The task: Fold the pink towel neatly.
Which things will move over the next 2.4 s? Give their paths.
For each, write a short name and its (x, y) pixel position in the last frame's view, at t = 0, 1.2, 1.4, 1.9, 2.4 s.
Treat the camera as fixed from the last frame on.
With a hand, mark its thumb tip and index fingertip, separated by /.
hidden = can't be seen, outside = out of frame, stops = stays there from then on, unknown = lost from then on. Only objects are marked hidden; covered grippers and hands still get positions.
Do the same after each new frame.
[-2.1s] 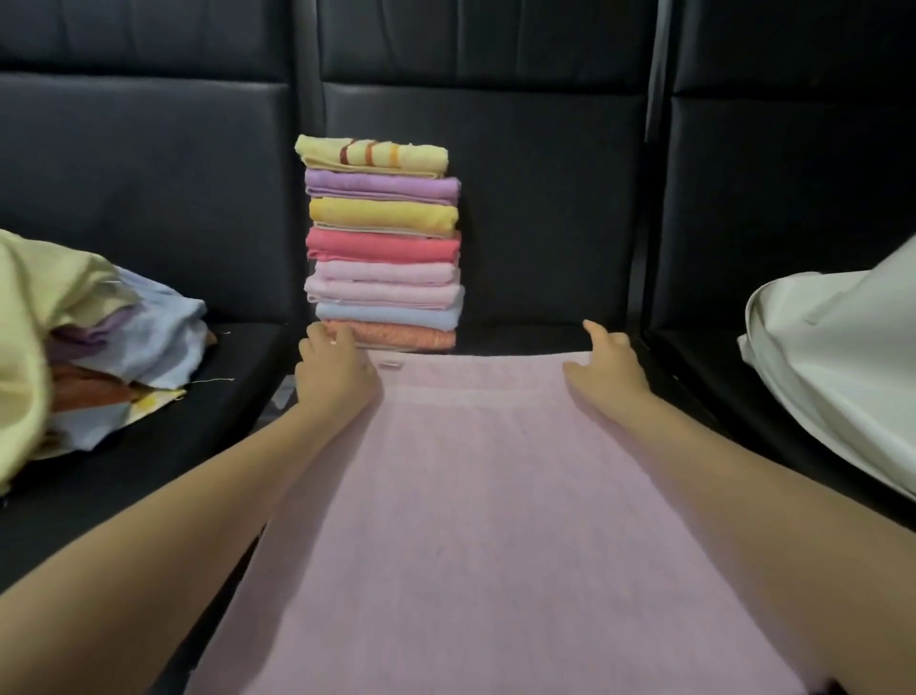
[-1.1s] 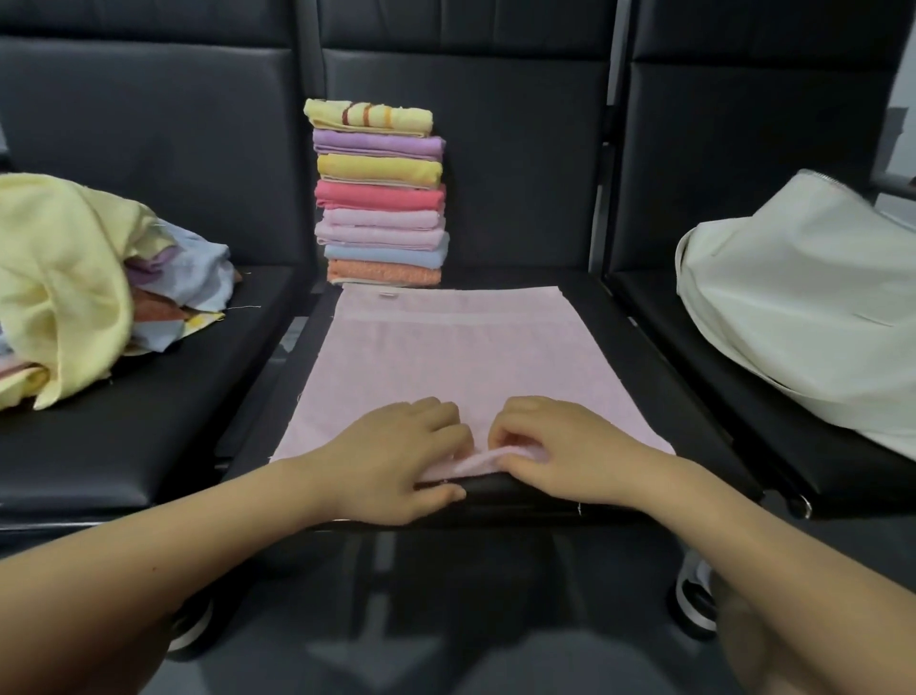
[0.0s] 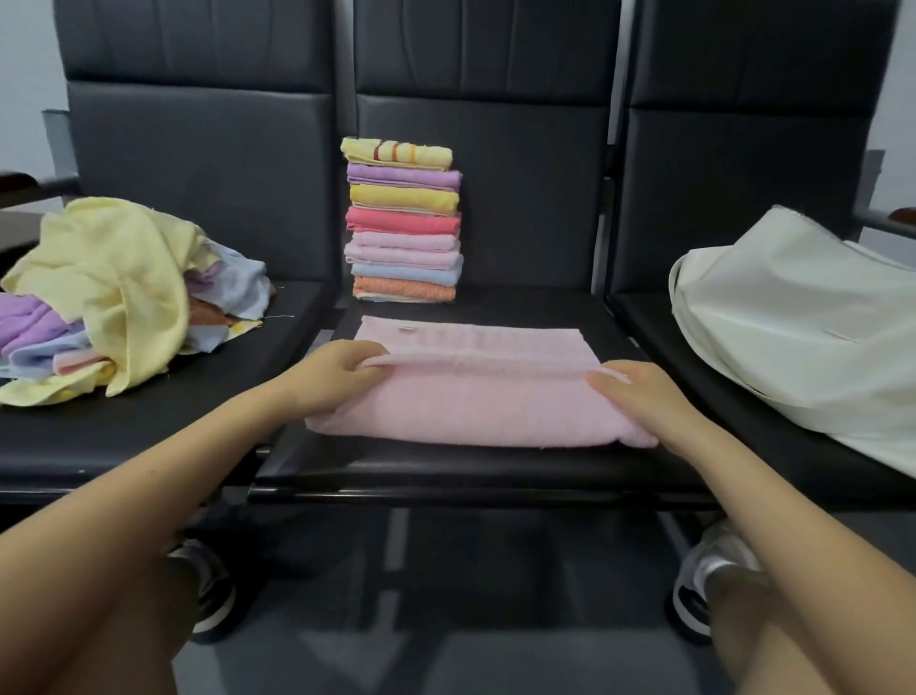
pink towel: (479, 390) (482, 363) (484, 358) (459, 353) (451, 358)
left hand: (387, 363)/(381, 384) (387, 309)/(377, 293) (442, 324)/(438, 298) (434, 328)/(446, 318) (454, 332)/(453, 311)
right hand: (590, 376)/(596, 394) (569, 339)/(593, 336) (562, 352)/(588, 367) (523, 286)/(505, 308) (486, 333)/(486, 313)

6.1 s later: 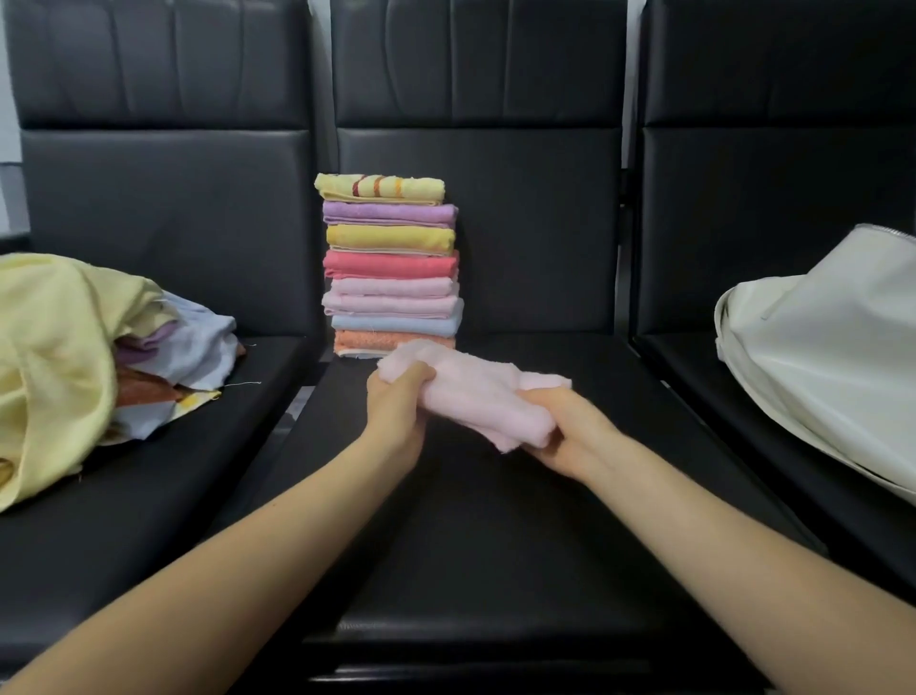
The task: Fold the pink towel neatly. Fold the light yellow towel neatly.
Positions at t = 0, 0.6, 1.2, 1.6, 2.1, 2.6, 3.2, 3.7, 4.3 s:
pink towel: (472, 393) (532, 339) stops
light yellow towel: (57, 351) (57, 351) (57, 351) (11, 351) (5, 333) (317, 197) (560, 379) (483, 446) (452, 462)
left hand: (436, 369)/(417, 357) (491, 334)/(479, 315) (350, 336)/(362, 375) outside outside (244, 158)/(257, 167) (499, 255)/(498, 273) (399, 413)/(401, 399) (379, 411)/(363, 433)
right hand: (506, 400)/(507, 395) (576, 342)/(582, 319) (469, 350)/(452, 361) (155, 326)/(155, 347) (88, 254)/(90, 263) outside/(334, 42) (577, 307)/(566, 321) (519, 417)/(539, 399) (510, 398)/(511, 401)

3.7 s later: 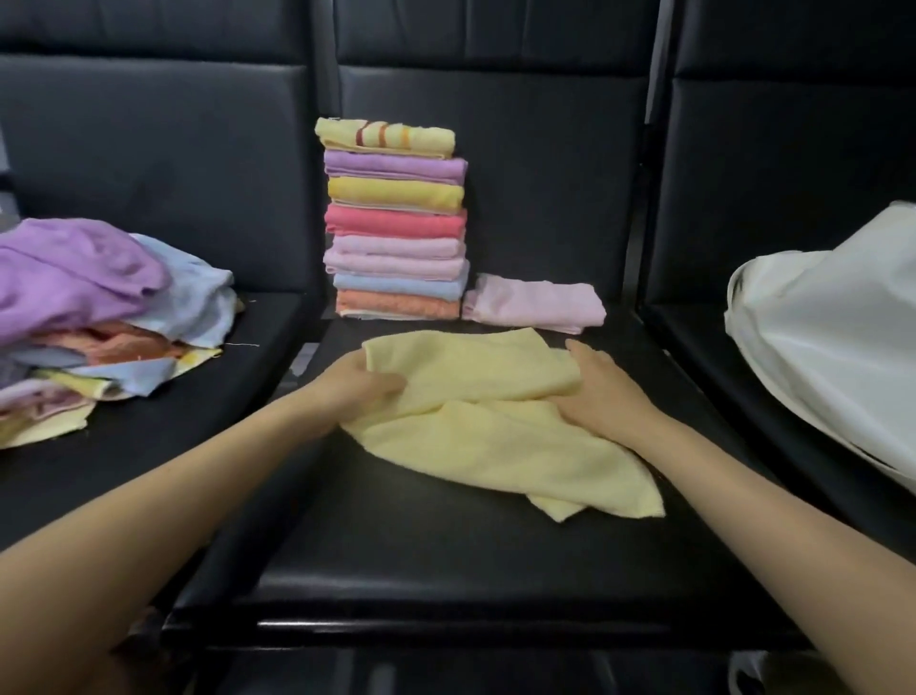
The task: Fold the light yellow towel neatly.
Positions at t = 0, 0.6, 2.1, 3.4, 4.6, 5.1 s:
light yellow towel: (487, 416) (455, 432) (524, 550) (514, 504) (472, 499) (483, 483)
left hand: (403, 380)/(405, 365) (383, 378)/(367, 398) (368, 467)/(374, 407) (452, 372)/(454, 374) (351, 345)/(362, 351) (394, 319)/(389, 327)
right hand: (524, 389)/(544, 371) (517, 370)/(517, 372) (704, 426)/(685, 414) (578, 327)/(573, 346) (523, 391)/(535, 387) (539, 339)/(538, 346)

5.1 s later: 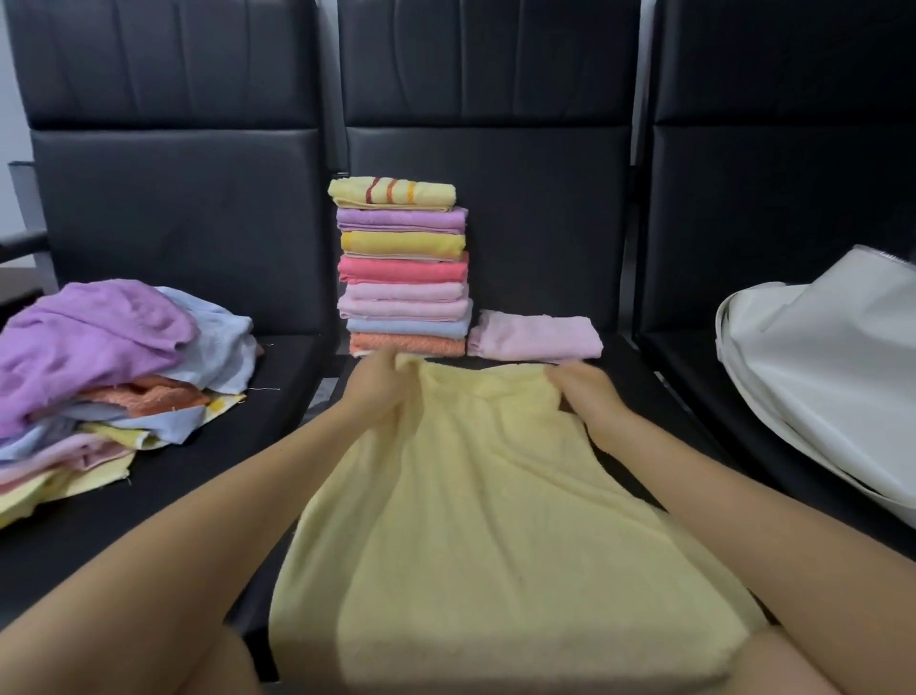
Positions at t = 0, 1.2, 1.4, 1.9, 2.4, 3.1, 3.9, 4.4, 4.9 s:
light yellow towel: (494, 516) (499, 526) (500, 528) (496, 519) (497, 512) (497, 525) (488, 557) (504, 530) (484, 521)
left hand: (406, 361)/(401, 369) (395, 394)/(395, 388) (410, 373)/(402, 378) (400, 372)/(395, 380) (373, 360)/(379, 345) (391, 388)/(384, 401) (406, 502)/(389, 505) (452, 528)/(417, 501) (374, 418)/(366, 433)
right hand: (541, 376)/(540, 383) (593, 396)/(596, 382) (593, 414)/(599, 418) (582, 401)/(584, 403) (579, 364)/(572, 360) (551, 380)/(549, 369) (475, 529)/(493, 526) (511, 401)/(508, 402) (433, 498)/(482, 485)

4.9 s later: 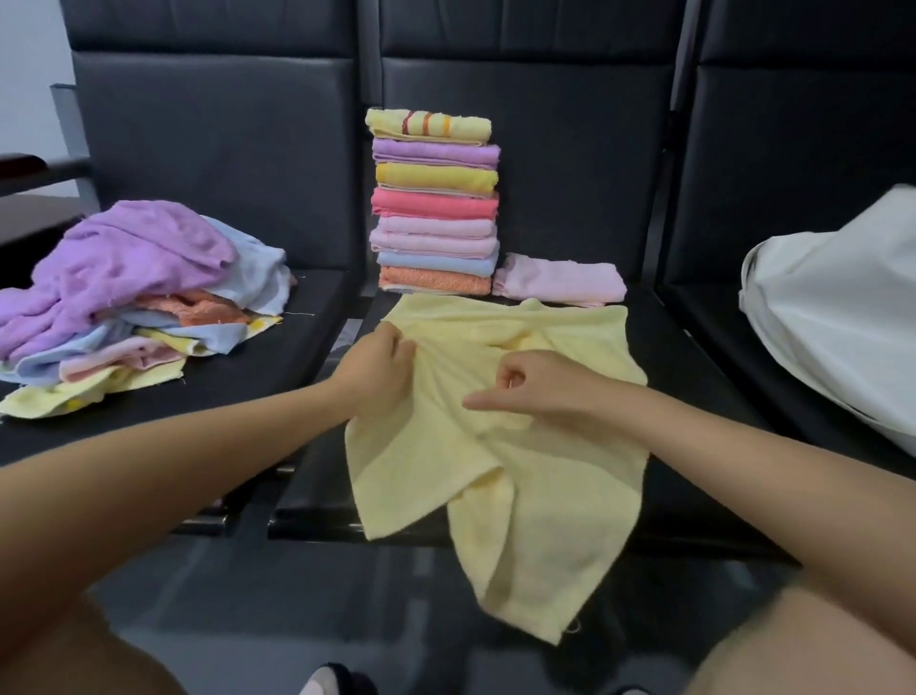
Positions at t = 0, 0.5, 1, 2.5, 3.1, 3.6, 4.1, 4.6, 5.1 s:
light yellow towel: (508, 430) (499, 403) (502, 385) (507, 359) (509, 405) (498, 418) (499, 415) (499, 413) (489, 365)
left hand: (408, 336)/(400, 350) (393, 343)/(390, 334) (449, 404)/(437, 413) (453, 320)/(441, 353) (403, 346)/(396, 368) (406, 364)/(382, 376) (381, 330)/(371, 349) (398, 354)/(380, 357) (373, 230)/(379, 242)
right hand: (464, 401)/(508, 397) (504, 368)/(513, 366) (513, 353)/(514, 356) (579, 337)/(585, 358) (598, 310)/(595, 324) (572, 334)/(571, 340) (576, 337)/(574, 341) (592, 345)/(593, 349) (633, 245)/(614, 254)

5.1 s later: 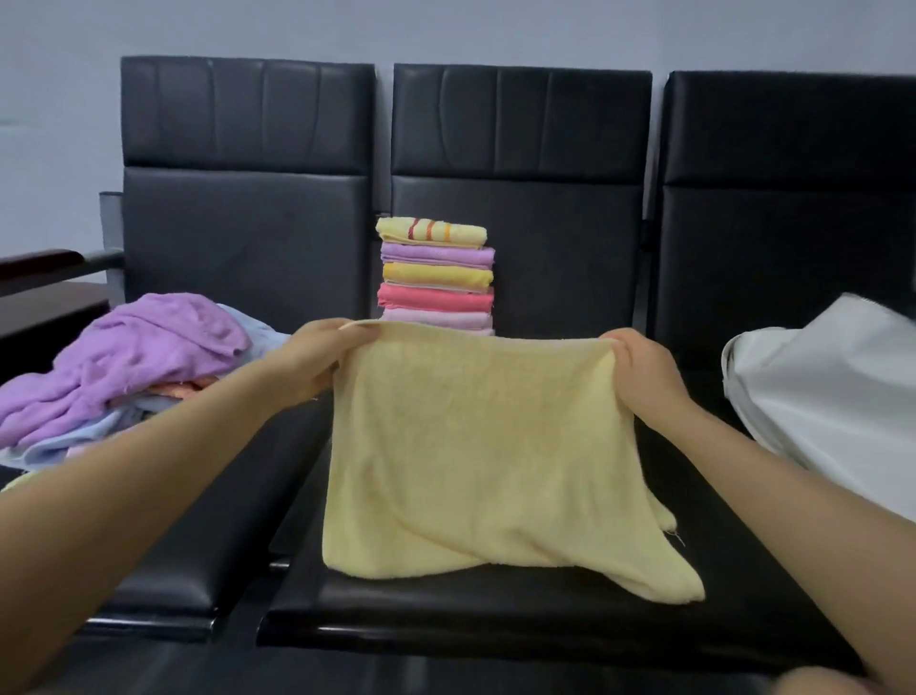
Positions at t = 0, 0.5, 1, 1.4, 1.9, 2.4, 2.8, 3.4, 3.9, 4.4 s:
light yellow towel: (487, 456) (486, 282) (499, 463) (500, 508) (498, 506) (499, 505) (499, 505) (496, 503) (492, 485) (484, 463)
left hand: (380, 327)/(385, 337) (316, 63)/(334, 72) (369, 285)/(361, 303) (381, 367)/(386, 382) (389, 384)/(390, 372) (451, 466)/(441, 463) (427, 617)/(441, 580) (429, 628)/(443, 579) (440, 559)/(435, 549) (455, 460)/(430, 473)
right hand: (617, 341)/(600, 349) (666, 106)/(638, 97) (651, 297)/(639, 294) (600, 386)/(593, 386) (590, 394)/(599, 376) (517, 435)/(518, 443) (500, 658)/(498, 597) (501, 579)/(506, 583) (473, 610)/(481, 552) (490, 479)/(525, 489)

